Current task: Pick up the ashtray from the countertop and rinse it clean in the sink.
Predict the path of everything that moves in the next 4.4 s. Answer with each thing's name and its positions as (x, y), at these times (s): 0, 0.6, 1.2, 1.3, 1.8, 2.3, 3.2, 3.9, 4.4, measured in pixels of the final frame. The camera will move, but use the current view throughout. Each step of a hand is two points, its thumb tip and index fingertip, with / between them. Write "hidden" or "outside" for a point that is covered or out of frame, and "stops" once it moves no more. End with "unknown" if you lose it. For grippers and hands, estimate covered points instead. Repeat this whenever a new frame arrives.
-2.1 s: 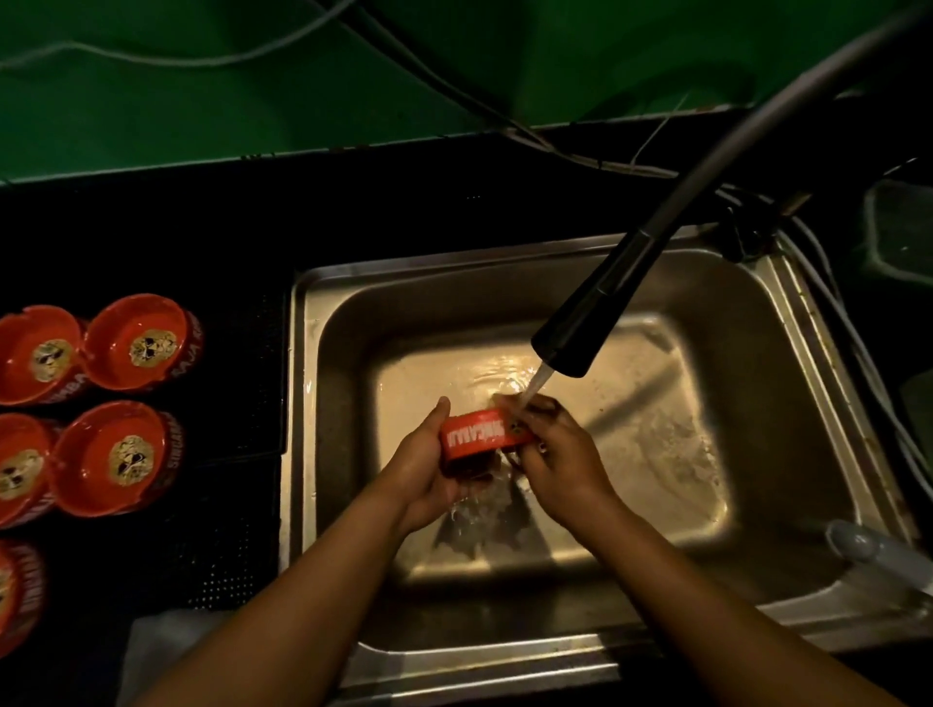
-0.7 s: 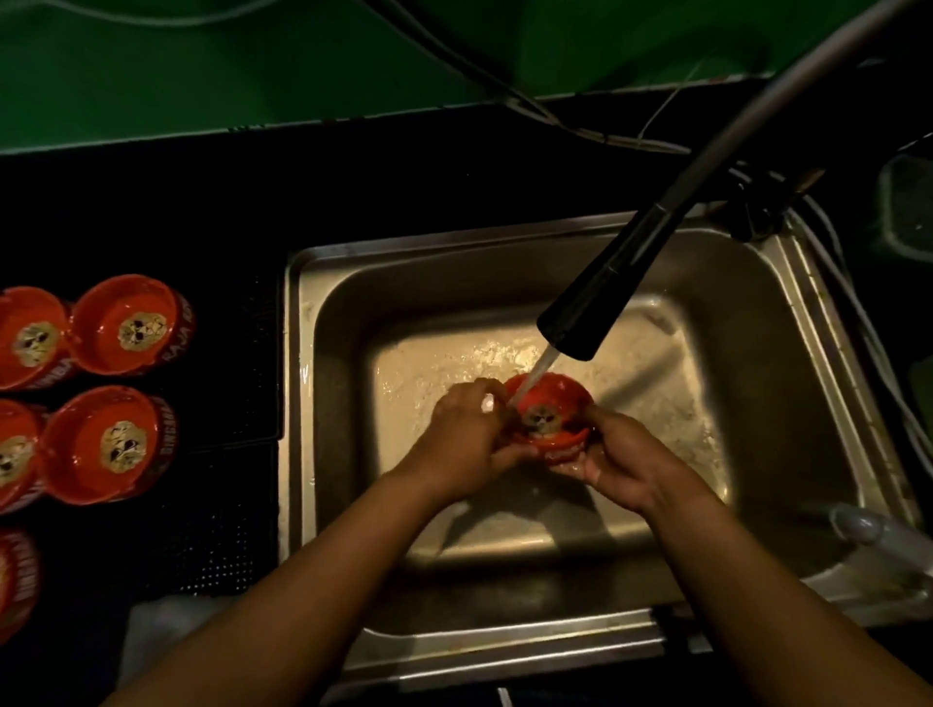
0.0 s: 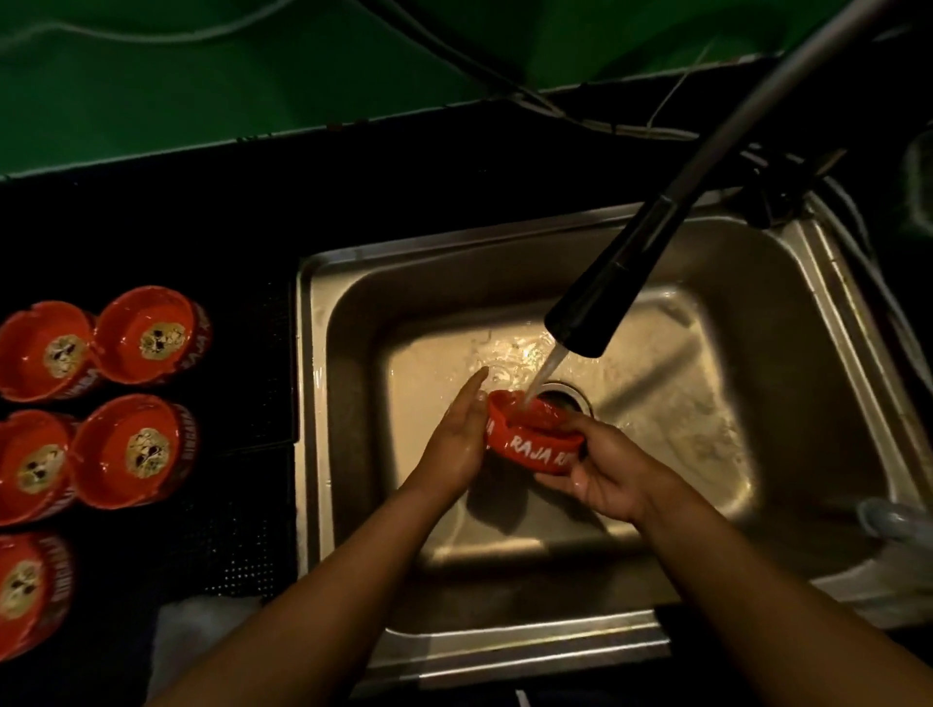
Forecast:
red ashtray: (534, 433) (503, 409) (560, 433) (534, 414) (489, 433) (571, 425) (658, 444) (694, 401) (563, 463)
left hand: (487, 386)/(497, 370) (458, 367)/(496, 390) (557, 472)/(554, 433) (510, 437)/(500, 405) (457, 400)/(503, 417) (571, 369)/(579, 346) (616, 380)/(642, 406) (676, 350)/(674, 372) (537, 412)/(543, 430)
right hand: (543, 419)/(522, 424) (535, 373)/(506, 387) (559, 416)/(543, 410) (534, 417)/(530, 392) (509, 421)/(480, 389) (559, 410)/(527, 414) (718, 324)/(718, 305) (783, 188)/(754, 198) (634, 433)/(619, 438)

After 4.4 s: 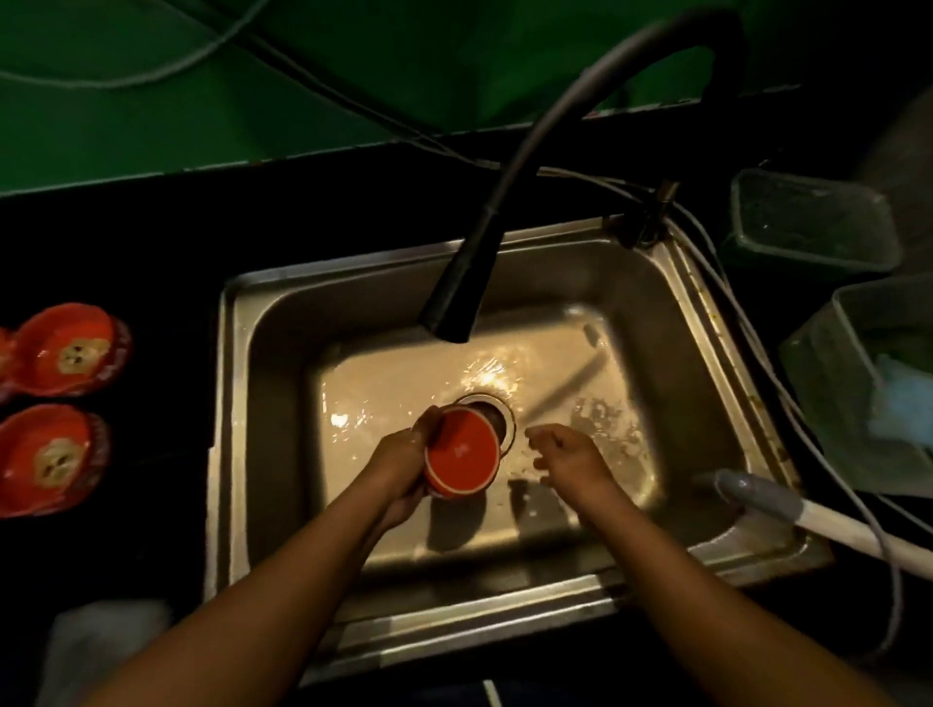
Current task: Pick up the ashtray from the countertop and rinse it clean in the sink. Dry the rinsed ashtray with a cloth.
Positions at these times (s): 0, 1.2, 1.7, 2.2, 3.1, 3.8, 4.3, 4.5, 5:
red ashtray: (461, 452) outside outside outside outside outside outside outside outside
dark grey cloth: (102, 647) (102, 647) outside outside (120, 691) (129, 687) outside outside outside
left hand: (442, 409)/(453, 428) (39, 656)/(51, 612) (30, 674)/(43, 588) outside outside (16, 612)/(13, 564) outside/(34, 599) outside/(13, 636) outside
right hand: (535, 428)/(521, 433) (103, 652)/(146, 580) outside outside (108, 695)/(106, 664) (118, 665)/(136, 619) outside outside outside

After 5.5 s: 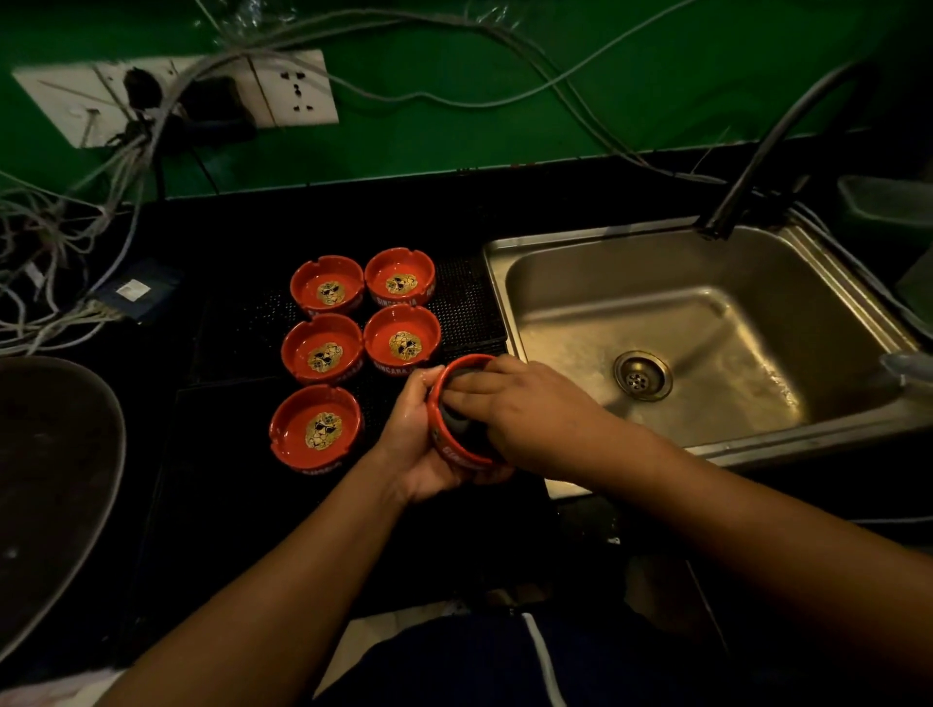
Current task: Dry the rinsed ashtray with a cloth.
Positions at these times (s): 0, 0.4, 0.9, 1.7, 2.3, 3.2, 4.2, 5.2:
red ashtray: (472, 413) (475, 396) (458, 373) (472, 396) (474, 396) (459, 422) (461, 394) (478, 379)
dark grey cloth: (466, 417) (471, 401) (474, 398) (482, 366) (476, 381) (531, 369) (430, 427) (450, 367)
left hand: (448, 367)/(506, 385) (447, 351)/(504, 370) (422, 334)/(487, 356) (452, 347)/(513, 360) (454, 341)/(514, 371) (420, 376)/(481, 390) (402, 373)/(456, 383) (457, 364)/(466, 350)
right hand: (481, 430)/(438, 393) (467, 404)/(464, 415) (482, 415)/(461, 394) (479, 392)/(465, 345) (483, 399)/(454, 353) (552, 376)/(529, 341) (488, 366)/(496, 335) (503, 335)/(464, 351)

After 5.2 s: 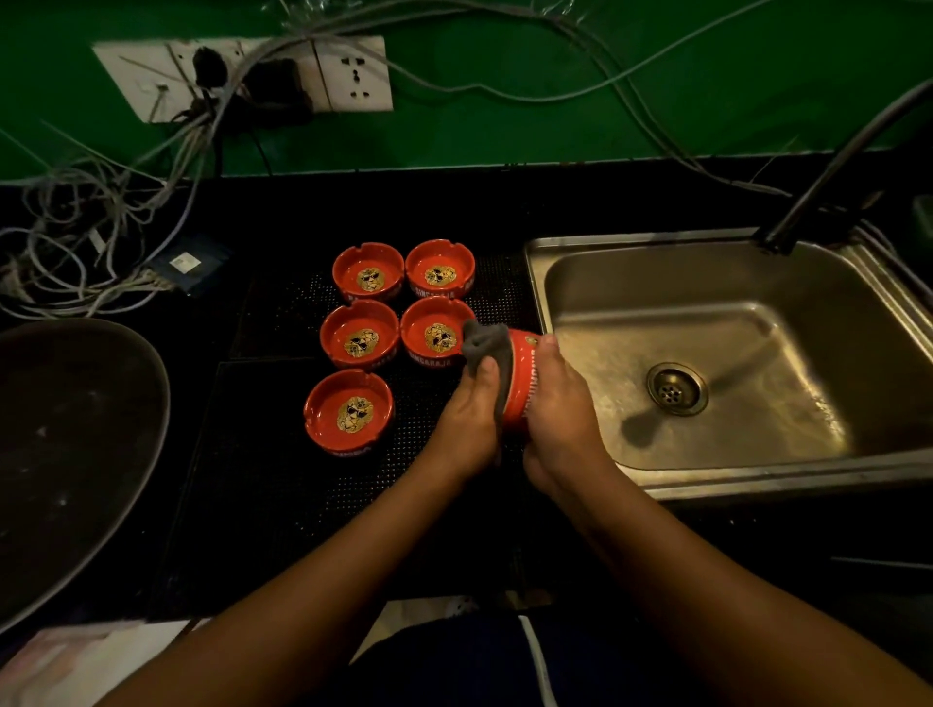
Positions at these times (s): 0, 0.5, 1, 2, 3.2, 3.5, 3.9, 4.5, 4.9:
red ashtray: (518, 379) (516, 377) (507, 408) (526, 417) (499, 405) (487, 408) (463, 414) (444, 403) (462, 416)
dark grey cloth: (488, 364) (482, 374) (480, 365) (457, 394) (534, 473) (539, 377) (508, 409) (482, 390) (494, 389)
left hand: (497, 362)/(505, 348) (490, 372)/(502, 366) (480, 337)/(496, 345) (471, 337)/(466, 373) (485, 403)/(486, 349) (479, 430)/(476, 363) (468, 441)/(480, 401) (419, 323)/(436, 345) (438, 327)/(454, 378)
right hand: (545, 337)/(503, 349) (540, 324)/(500, 343) (527, 346)/(488, 361) (559, 353)/(509, 373) (512, 393)/(484, 396) (552, 357)/(525, 354) (509, 351)/(486, 369) (489, 327)/(454, 352) (462, 337)/(447, 354)

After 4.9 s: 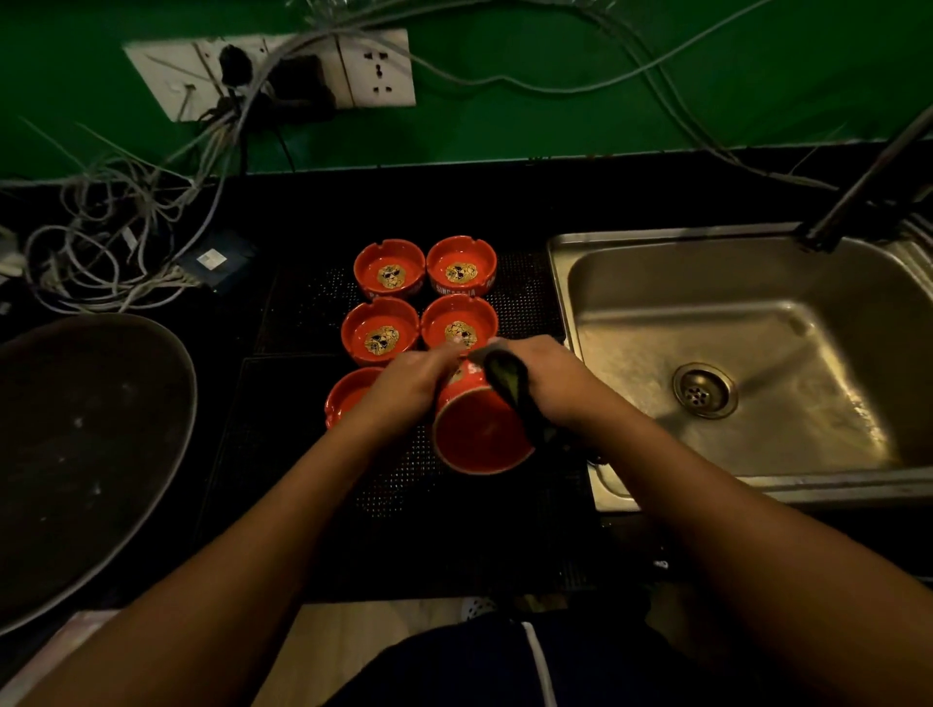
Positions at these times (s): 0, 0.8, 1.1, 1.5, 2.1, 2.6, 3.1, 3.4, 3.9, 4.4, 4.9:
red ashtray: (483, 418) (480, 389) (474, 352) (476, 369) (509, 387) (522, 364) (512, 365) (529, 365) (515, 366) (519, 373) (561, 376)
dark grey cloth: (516, 391) (526, 370) (524, 372) (518, 395) (500, 466) (434, 419) (480, 375) (507, 351) (485, 368) (486, 367) (521, 392)
left hand: (459, 327)/(475, 380) (462, 315)/(463, 339) (418, 339)/(451, 337) (413, 317)/(447, 342) (475, 430)/(492, 435) (424, 368)/(467, 363) (502, 352)/(487, 331) (538, 353)/(515, 326) (522, 371)/(492, 342) (523, 366)/(497, 346) (546, 422)/(535, 368)
right hand: (484, 337)/(468, 354) (498, 317)/(480, 343) (529, 332)/(503, 323) (548, 319)/(490, 362) (561, 332)/(491, 359) (542, 346)/(524, 336) (519, 331)/(520, 319) (534, 325)/(493, 344) (516, 331)/(497, 336) (532, 324)/(484, 353) (592, 321)/(515, 345)

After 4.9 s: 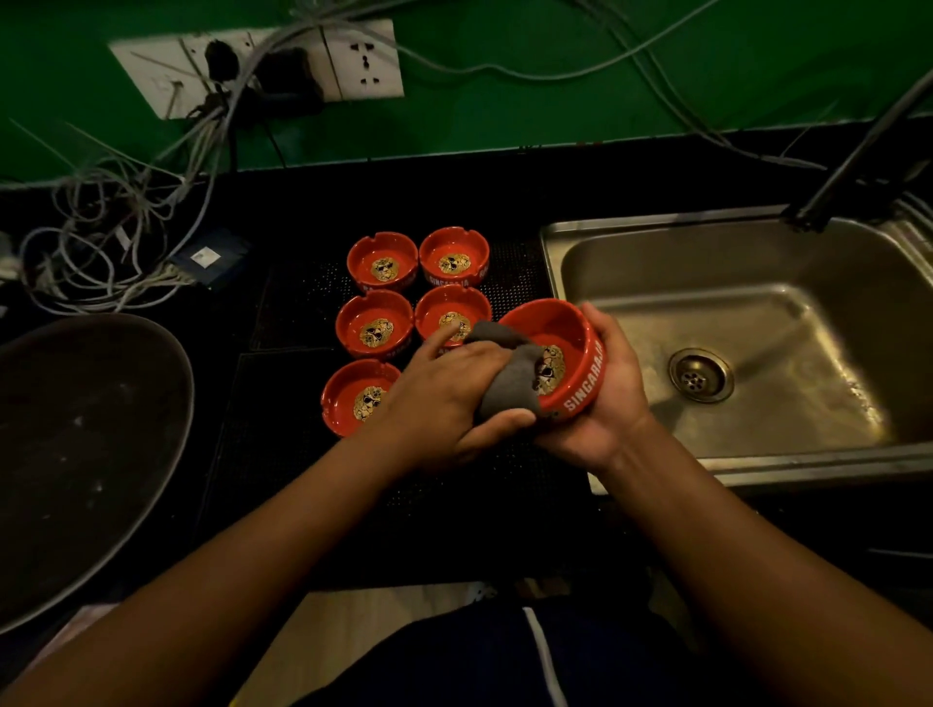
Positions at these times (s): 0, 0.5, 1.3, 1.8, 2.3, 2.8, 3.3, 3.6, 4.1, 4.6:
red ashtray: (551, 360) (563, 370) (495, 370) (509, 381) (525, 392) (504, 383) (114, 418) (70, 451) (54, 437) (17, 425)
dark grey cloth: (510, 376) (521, 399) (419, 362) (502, 367) (495, 375) (441, 394) (136, 558) outside (12, 519) (218, 382)
left hand: (534, 404)/(525, 353) (558, 436)/(550, 382) (446, 334)/(447, 335) (578, 406)/(549, 337) (513, 310)/(533, 327) (441, 343)/(449, 340) (60, 516)/(117, 496) outside outside/(11, 466) (206, 336)/(213, 330)
right hand: (580, 304)/(506, 332) (582, 319)/(528, 341) (515, 348)/(496, 358) (564, 328)/(514, 342) (533, 320)/(498, 343) (495, 299)/(476, 338) (127, 412)/(153, 419) (111, 479)/(104, 460) (118, 473)/(139, 455) (218, 364)/(245, 371)

